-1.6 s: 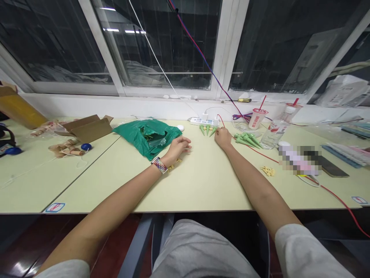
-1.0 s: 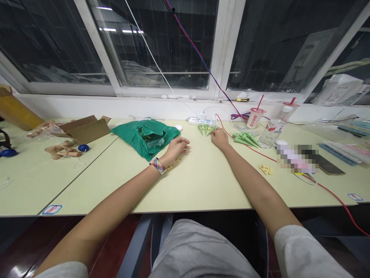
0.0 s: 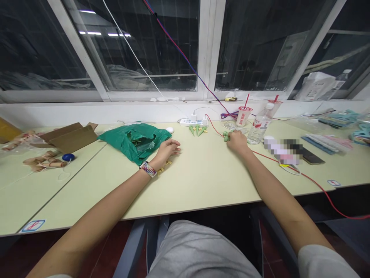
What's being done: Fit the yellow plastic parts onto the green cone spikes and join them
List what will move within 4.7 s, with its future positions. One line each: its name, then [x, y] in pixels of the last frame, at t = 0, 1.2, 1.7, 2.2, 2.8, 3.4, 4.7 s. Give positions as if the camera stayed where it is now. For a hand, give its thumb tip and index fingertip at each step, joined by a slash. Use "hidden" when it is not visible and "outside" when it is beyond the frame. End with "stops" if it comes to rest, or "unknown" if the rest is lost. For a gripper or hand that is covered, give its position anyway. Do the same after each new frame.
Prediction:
green cone spike: [227, 137] [187, 145] [168, 138] [173, 138] [178, 144] [184, 150] [185, 151]
small yellow plastic pin: hidden hidden [169, 161] [188, 156] [191, 150] [189, 145] [188, 146]
left hand: [180, 146]/[179, 145] [186, 146]/[188, 138] [167, 132]/[165, 133] [174, 138]/[172, 132] [180, 143]/[177, 134] [186, 150]/[184, 140] [185, 147]/[184, 143]
right hand: [231, 140]/[228, 137] [190, 150]/[190, 149] [175, 166]/[170, 164] [192, 155]/[188, 157] [195, 151]/[192, 150] [191, 147]/[188, 147] [188, 148]/[191, 147]

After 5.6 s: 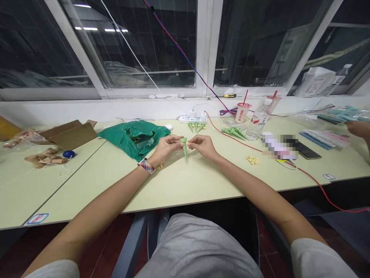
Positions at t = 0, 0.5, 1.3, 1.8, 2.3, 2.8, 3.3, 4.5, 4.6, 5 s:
small yellow plastic cap: hidden hidden hidden hidden [246, 153] [200, 139] [189, 143] stops
right hand: [187, 145]/[189, 144] [186, 145]/[188, 145] [190, 139]/[191, 141] [252, 151]/[249, 151] [250, 155]/[247, 156] [204, 141]/[201, 140] [191, 144]/[189, 145] [191, 139]/[192, 141] [191, 140]/[192, 141] [189, 141]/[191, 146]

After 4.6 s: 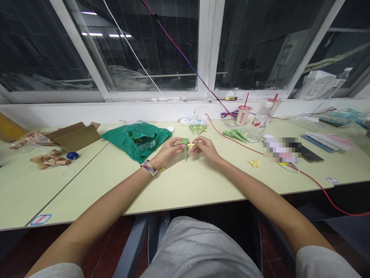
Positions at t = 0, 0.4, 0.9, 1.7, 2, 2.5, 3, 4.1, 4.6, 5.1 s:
left hand: [187, 146]/[185, 141] [186, 146]/[184, 141] [186, 145]/[184, 142] [186, 143]/[184, 143] [186, 145]/[184, 143] [186, 145]/[185, 143] [187, 146]/[185, 143] [189, 150]/[188, 149] stops
right hand: [192, 142]/[194, 144] [191, 143]/[192, 148] [191, 145]/[193, 144] [192, 147]/[190, 142] [192, 146]/[190, 147] [191, 148]/[191, 149] stops

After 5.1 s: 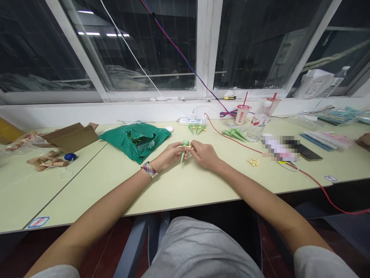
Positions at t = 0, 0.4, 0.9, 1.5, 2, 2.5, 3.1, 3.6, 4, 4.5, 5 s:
green cone spike: [184, 151] [185, 151] [184, 150] [187, 150] [187, 149] [189, 148] [204, 133] stops
green cone spike: hidden hidden hidden hidden hidden hidden hidden hidden hidden [225, 133] [179, 142]
small yellow plastic pin: [187, 148] [188, 147] [187, 147] [189, 145] [190, 146] [193, 145] [199, 140] [204, 136] [207, 132] stops
small yellow plastic cap: [190, 148] [189, 147] [189, 147] [191, 145] [192, 146] [194, 145] [200, 140] [205, 136] [209, 133] stops
left hand: [189, 149]/[187, 148] [190, 149]/[188, 147] [188, 147]/[187, 145] [187, 146]/[188, 147] [188, 147]/[190, 147] [186, 144]/[187, 142] [182, 142]/[182, 145] [182, 143]/[182, 146] [182, 144]/[182, 146] [182, 145]/[182, 147] [181, 139]/[180, 140]
right hand: [189, 149]/[191, 151] [191, 146]/[193, 151] [190, 146]/[193, 152] [189, 147]/[192, 148] [189, 147]/[191, 150] [194, 145]/[195, 146] [210, 133]/[209, 134] [210, 133]/[209, 133] [224, 132]/[224, 128] [231, 134]/[230, 129] [179, 144]/[181, 143]

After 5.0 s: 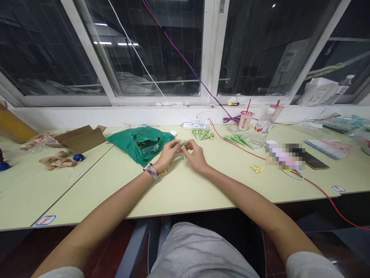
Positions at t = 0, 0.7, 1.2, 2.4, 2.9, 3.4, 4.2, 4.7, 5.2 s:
green cone spike: [183, 146] [170, 144] [169, 144] [182, 150] [183, 148] stops
small yellow plastic pin: hidden [170, 165] [174, 163] [186, 146] stops
left hand: [185, 143]/[184, 144] [169, 139]/[168, 135] [169, 138]/[170, 134] [185, 148]/[183, 141] [184, 146]/[183, 139] [185, 146]/[183, 142] [184, 145]/[182, 141] [185, 145]/[183, 143] [186, 146]/[183, 145]
right hand: [183, 148]/[185, 147] [172, 169]/[170, 170] [177, 164]/[176, 165] [189, 148]/[187, 148] [190, 147]/[189, 146] [189, 142]/[190, 148] [186, 144]/[190, 143] stops

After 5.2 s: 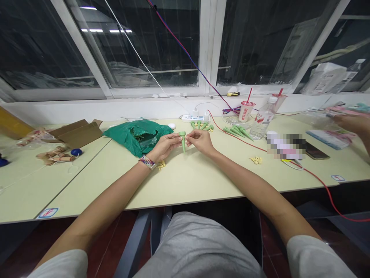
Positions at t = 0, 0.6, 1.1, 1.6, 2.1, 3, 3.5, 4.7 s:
small yellow plastic cap: hidden hidden hidden hidden [255, 160] [191, 137] [188, 142] [188, 142]
right hand: [182, 138]/[188, 138] [182, 139]/[188, 139] [183, 138]/[188, 139] [188, 137]/[191, 136] [259, 161]/[260, 162] [190, 139]/[193, 139] [189, 142]/[190, 142] [189, 142]/[190, 146]

